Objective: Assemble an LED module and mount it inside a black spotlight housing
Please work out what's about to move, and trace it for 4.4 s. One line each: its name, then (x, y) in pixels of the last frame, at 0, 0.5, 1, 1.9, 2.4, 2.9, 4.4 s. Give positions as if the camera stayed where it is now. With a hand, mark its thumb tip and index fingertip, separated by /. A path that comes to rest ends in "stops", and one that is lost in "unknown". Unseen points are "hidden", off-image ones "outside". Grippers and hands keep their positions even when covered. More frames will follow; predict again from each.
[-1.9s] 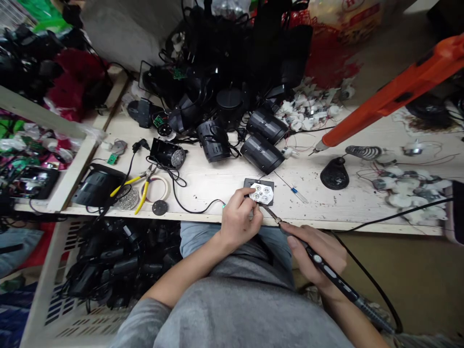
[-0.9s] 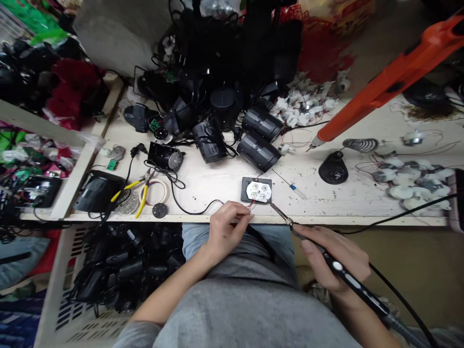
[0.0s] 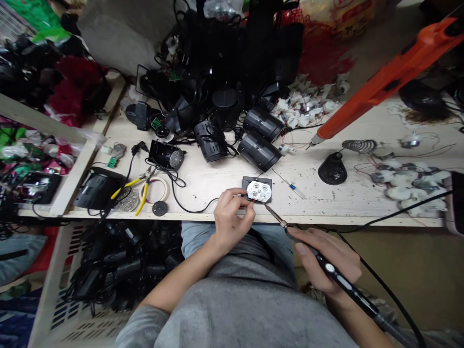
black soldering iron: (328, 266) (320, 257) (314, 253) (320, 262) (452, 187) (370, 162) (370, 162)
left hand: (248, 202)/(250, 208) (251, 203)/(254, 208) (251, 204)/(255, 210) (251, 204)/(254, 209) (252, 204)/(255, 209) (247, 209)/(249, 209) (169, 211)/(153, 204)
right hand: (300, 240)/(289, 230) (292, 233)/(280, 227) (288, 230)/(278, 225) (297, 239)/(284, 232) (432, 183)/(441, 166) (341, 164)/(373, 155) (252, 199)/(251, 183)

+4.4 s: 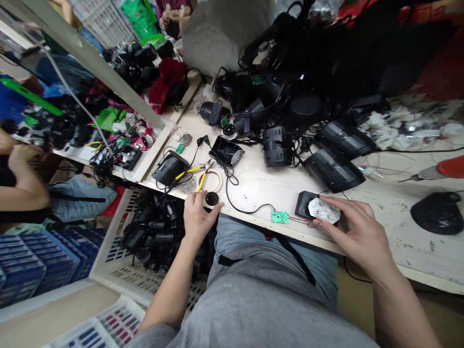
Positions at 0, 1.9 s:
round black lens disc: (212, 199) (271, 202)
orange electric screwdriver: (445, 169) outside
left hand: (219, 201)/(207, 192) (273, 207)/(279, 195)
right hand: (316, 216)/(316, 198) (446, 161)/(461, 152)

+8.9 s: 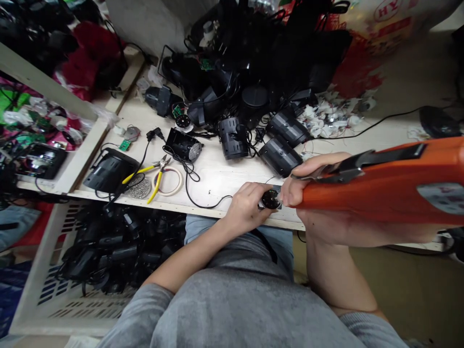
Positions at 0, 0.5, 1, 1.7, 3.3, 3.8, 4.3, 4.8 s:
right hand: (424, 242)/(310, 172) (436, 216)/(303, 169) (457, 199)/(310, 161) (461, 211)/(302, 166) outside/(358, 152) (422, 168)/(358, 147) outside/(345, 151) outside/(324, 160)

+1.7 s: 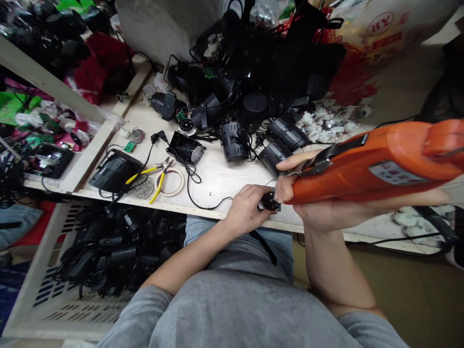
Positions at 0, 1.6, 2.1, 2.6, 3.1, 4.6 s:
orange electric screwdriver: (377, 166) (383, 177) (384, 175) (396, 179) (391, 176) (390, 155)
right hand: (442, 208)/(299, 167) outside/(351, 154) (414, 171)/(352, 150) outside/(340, 154) outside/(320, 162) outside/(372, 144)

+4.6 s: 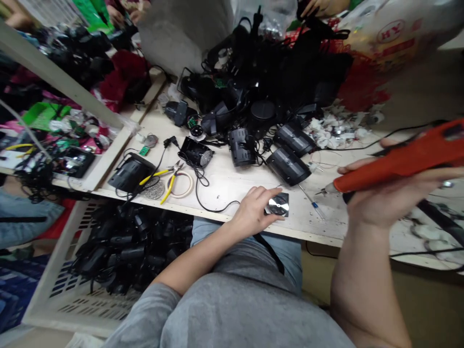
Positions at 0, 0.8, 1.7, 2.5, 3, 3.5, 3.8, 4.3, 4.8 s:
white LED module with motor: (275, 205) (272, 203) (281, 202) (230, 186) (243, 174) (228, 181) (226, 187) (226, 188) (225, 191)
round black lens disc: (278, 203) (277, 202) (287, 196) hidden hidden hidden hidden hidden hidden
orange electric screwdriver: (399, 161) (352, 160) stops
open black spotlight housing: (196, 153) (197, 154) (177, 142) (217, 195) (220, 192) (217, 191) (216, 195) stops
small green and yellow circuit board: hidden (243, 213) (265, 217) (233, 203) (259, 191) (244, 197) (244, 202) stops
black power cord with plug: (199, 182) (199, 182) (199, 182) (224, 170) (230, 169) (230, 168) (233, 169) stops
left hand: (287, 219)/(280, 195) (193, 149)/(197, 145) (159, 147)/(157, 150) (215, 201)/(208, 191) (241, 208)/(218, 185) (230, 203)/(212, 183) (231, 206)/(210, 184) (233, 206)/(208, 180) (233, 207)/(210, 180)
right hand: outside/(381, 150) (275, 211)/(280, 214) (292, 207)/(288, 208) (233, 182)/(242, 179) (234, 178)/(238, 180) (232, 182)/(238, 180) (231, 187)/(236, 185) stops

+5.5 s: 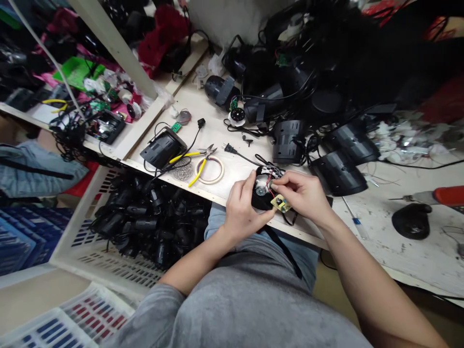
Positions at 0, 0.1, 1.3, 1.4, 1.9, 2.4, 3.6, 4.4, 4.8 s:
white LED module with motor: (262, 186) (261, 184) (257, 185) (256, 185) (259, 183) (258, 182) (256, 183) stops
open black spotlight housing: (263, 189) (261, 188) (258, 183) (257, 183) (258, 181) (258, 182) (257, 180) (253, 177) (254, 178)
small green and yellow circuit board: (281, 203) (281, 202) hidden hidden (286, 190) (277, 195) (261, 194) stops
black power cord with plug: (264, 161) (264, 161) (264, 161) (264, 161) (264, 161) (264, 161) (264, 161) (264, 161) (277, 176)
left hand: (273, 203)/(255, 169) (275, 205)/(253, 167) (252, 173)/(249, 182) (251, 172)/(248, 183) (247, 175)/(248, 179) (260, 199)/(250, 179) (258, 200)/(251, 178) (251, 199)/(255, 192) (252, 200)/(256, 193)
right hand: (271, 184)/(274, 189) (272, 182)/(271, 185) (266, 183)/(261, 184) (265, 184)/(260, 185) (277, 195)/(284, 175) (285, 201)/(280, 193) (266, 192)/(258, 192) (270, 208)/(276, 192) (275, 195)/(268, 195)

